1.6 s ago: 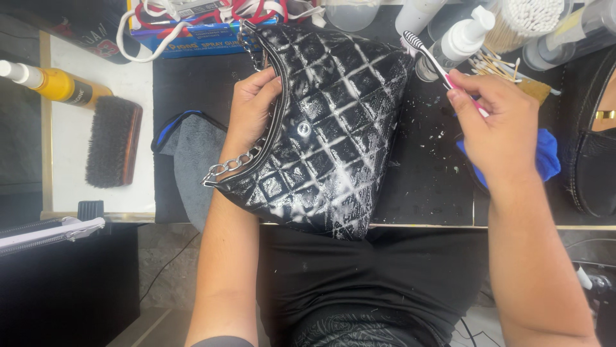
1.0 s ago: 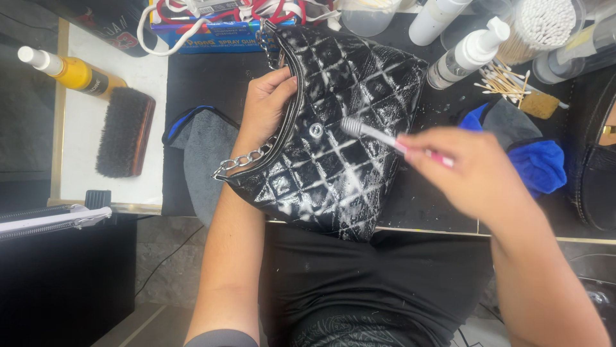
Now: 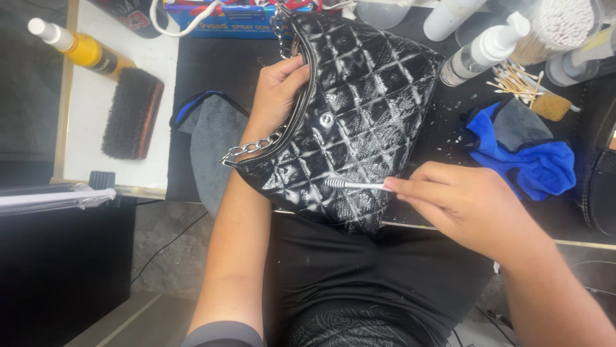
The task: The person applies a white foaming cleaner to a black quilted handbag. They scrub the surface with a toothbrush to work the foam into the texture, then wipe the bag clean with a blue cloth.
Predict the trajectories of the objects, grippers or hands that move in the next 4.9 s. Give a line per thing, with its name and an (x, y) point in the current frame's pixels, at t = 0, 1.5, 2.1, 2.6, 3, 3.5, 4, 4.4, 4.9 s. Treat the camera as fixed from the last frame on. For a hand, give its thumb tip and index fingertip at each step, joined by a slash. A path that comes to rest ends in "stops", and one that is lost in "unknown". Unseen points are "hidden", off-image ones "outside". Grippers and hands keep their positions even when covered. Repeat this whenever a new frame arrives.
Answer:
black quilted handbag: (351, 125) (353, 124) (354, 125) (351, 124) (354, 126) (352, 124) (353, 117) (353, 112) (351, 122)
pink and white toothbrush: (380, 186) (408, 137) (455, 74) (381, 176) (378, 188) (384, 81) (337, 158) (305, 176) (403, 106)
right hand: (410, 206)/(390, 189) (425, 153)/(422, 142) (463, 96)/(462, 86) (411, 178)/(409, 173) (405, 193)/(398, 180) (394, 102)/(394, 92) (349, 165)/(344, 154) (327, 188)/(317, 174) (413, 126)/(411, 106)

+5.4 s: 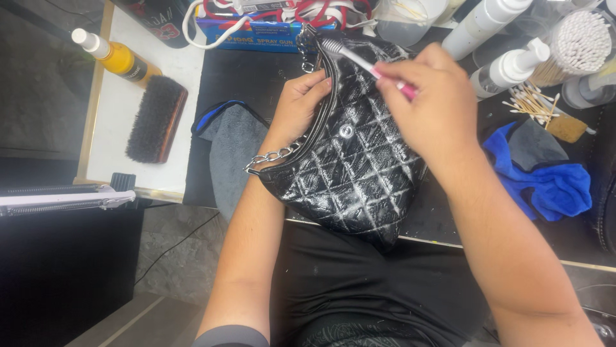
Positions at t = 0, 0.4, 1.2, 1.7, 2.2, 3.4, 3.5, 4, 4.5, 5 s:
black quilted handbag: (366, 145) (350, 140) (351, 141) (351, 151) (352, 168) (355, 165) (351, 161) (351, 166) (356, 166) (355, 169)
pink and white toothbrush: (372, 70) (477, 112) (458, 132) stops
blue and gray microfiber cloth: (539, 172) (539, 172) (513, 160) (541, 95) (352, 56) (412, 184) (437, 155) (398, 116) (403, 212) (419, 110)
left hand: (330, 84)/(341, 75) (321, 81)/(336, 77) (323, 81)/(341, 78) (326, 90)/(341, 88) (330, 94)/(339, 97) (333, 93)/(340, 90) (335, 95)/(342, 89) (339, 105)/(321, 77) (338, 109)/(324, 95) (337, 108)/(327, 100)
right hand: (384, 86)/(384, 71) (491, 138)/(487, 117) (513, 180)/(530, 167) (541, 125)/(568, 112) (372, 70)/(350, 28) (434, 180)/(424, 170) (468, 147)/(458, 133) (405, 155)/(403, 121) (430, 206)/(426, 195) (413, 127)/(423, 124)

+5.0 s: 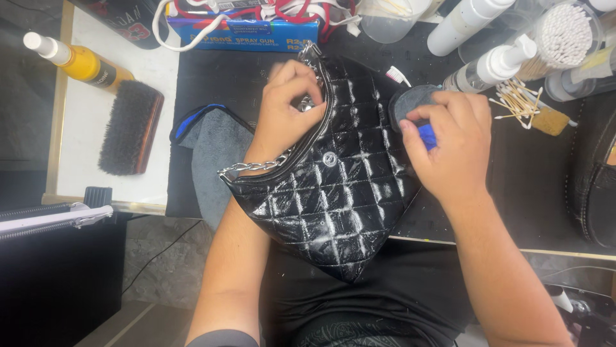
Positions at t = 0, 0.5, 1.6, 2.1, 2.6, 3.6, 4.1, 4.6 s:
black quilted handbag: (346, 172) (352, 168) (364, 166) (370, 147) (375, 146) (331, 136) (303, 160) (312, 170)
blue and gray microfiber cloth: (416, 116) (406, 159) (364, 86) (367, 151) (382, 211) (411, 170) (401, 161) (403, 126)
left hand: (327, 108)/(315, 100) (323, 98)/(338, 88) (243, 89)/(349, 73) (233, 99)/(339, 74) (215, 99)/(336, 80) (190, 154)/(261, 84) (282, 161)/(316, 153) (326, 152)/(359, 147)
right hand: (406, 128)/(416, 125) (408, 152)/(416, 154) (364, 100)/(356, 57) (353, 193)/(336, 164) (396, 243)/(378, 239) (410, 185)/(410, 158) (397, 172)/(391, 152) (405, 141)/(400, 120)

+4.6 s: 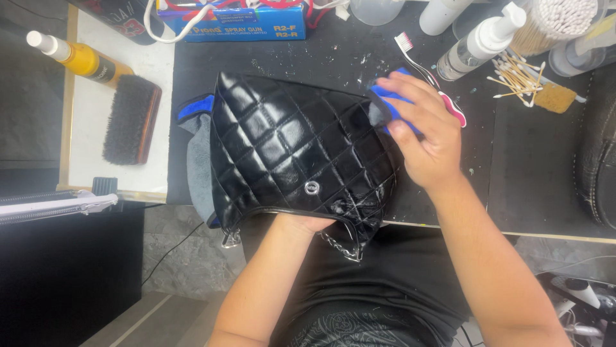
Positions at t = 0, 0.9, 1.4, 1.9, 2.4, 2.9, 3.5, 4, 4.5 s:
black quilted handbag: (300, 154) (291, 132) (291, 134) (299, 129) (305, 120) (303, 127) (300, 130) (308, 126) (317, 123)
blue and gray microfiber cloth: (391, 106) (417, 171) (362, 151) (343, 166) (365, 215) (472, 155) (467, 136) (476, 142) (496, 148)
left hand: (314, 136)/(346, 130) (279, 134)/(315, 109) (280, 137)/(318, 113) (292, 142)/(323, 130) (278, 127)/(318, 107) (266, 141)/(290, 122) (332, 199)/(306, 161) (341, 188)/(318, 158) (335, 200)/(334, 161)
right hand: (390, 121)/(385, 99) (443, 159)/(457, 142) (358, 183)/(372, 140) (361, 191)/(352, 167) (375, 228)/(370, 221) (501, 173)/(502, 147) (519, 144)/(534, 146) (466, 164)/(488, 140) (508, 164)/(530, 133)

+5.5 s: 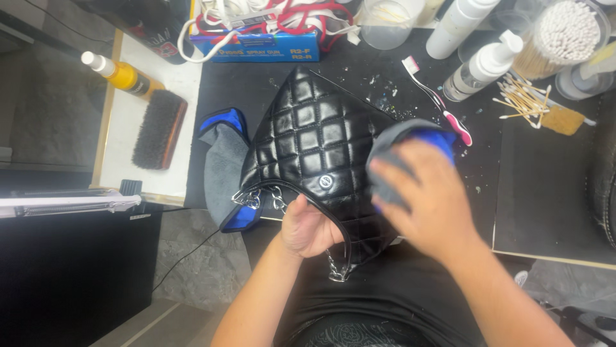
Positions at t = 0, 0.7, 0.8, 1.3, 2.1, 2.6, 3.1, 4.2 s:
black quilted handbag: (327, 154) (338, 180) (341, 180) (374, 167) (348, 117) (367, 131) (343, 132) (339, 168)
blue and gray microfiber cloth: (409, 154) (296, 95) (281, 95) (351, 55) (394, 178) (472, 176) (450, 169) (539, 145)
left hand: (299, 195)/(356, 185) (275, 170)/(360, 174) (273, 170)/(357, 171) (252, 181)/(345, 152) (235, 171)/(305, 111) (298, 171)/(364, 135) (333, 175)/(374, 152) (288, 201)/(300, 172)
right hand: (377, 205)/(376, 168) (296, 158)/(268, 127) (275, 158)/(255, 133) (334, 99)/(321, 63) (382, 258)/(366, 221) (420, 207)/(446, 173) (409, 205)/(432, 171) (497, 161)/(547, 132)

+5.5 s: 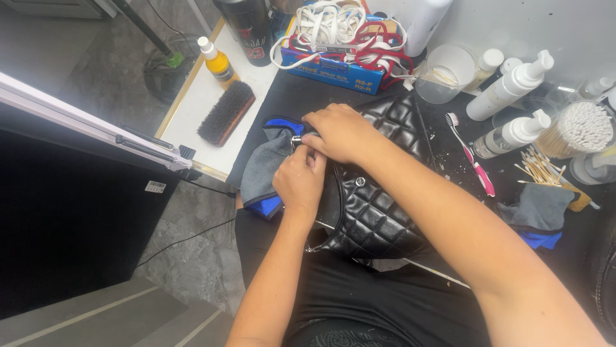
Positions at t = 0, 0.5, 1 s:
black quilted handbag: (383, 193) (397, 183) (391, 186)
left hand: (321, 152)/(313, 157) (350, 173)/(343, 172) (309, 196)/(316, 193)
right hand: (305, 142)/(306, 123) (328, 107)/(337, 97) (351, 101)/(356, 73)

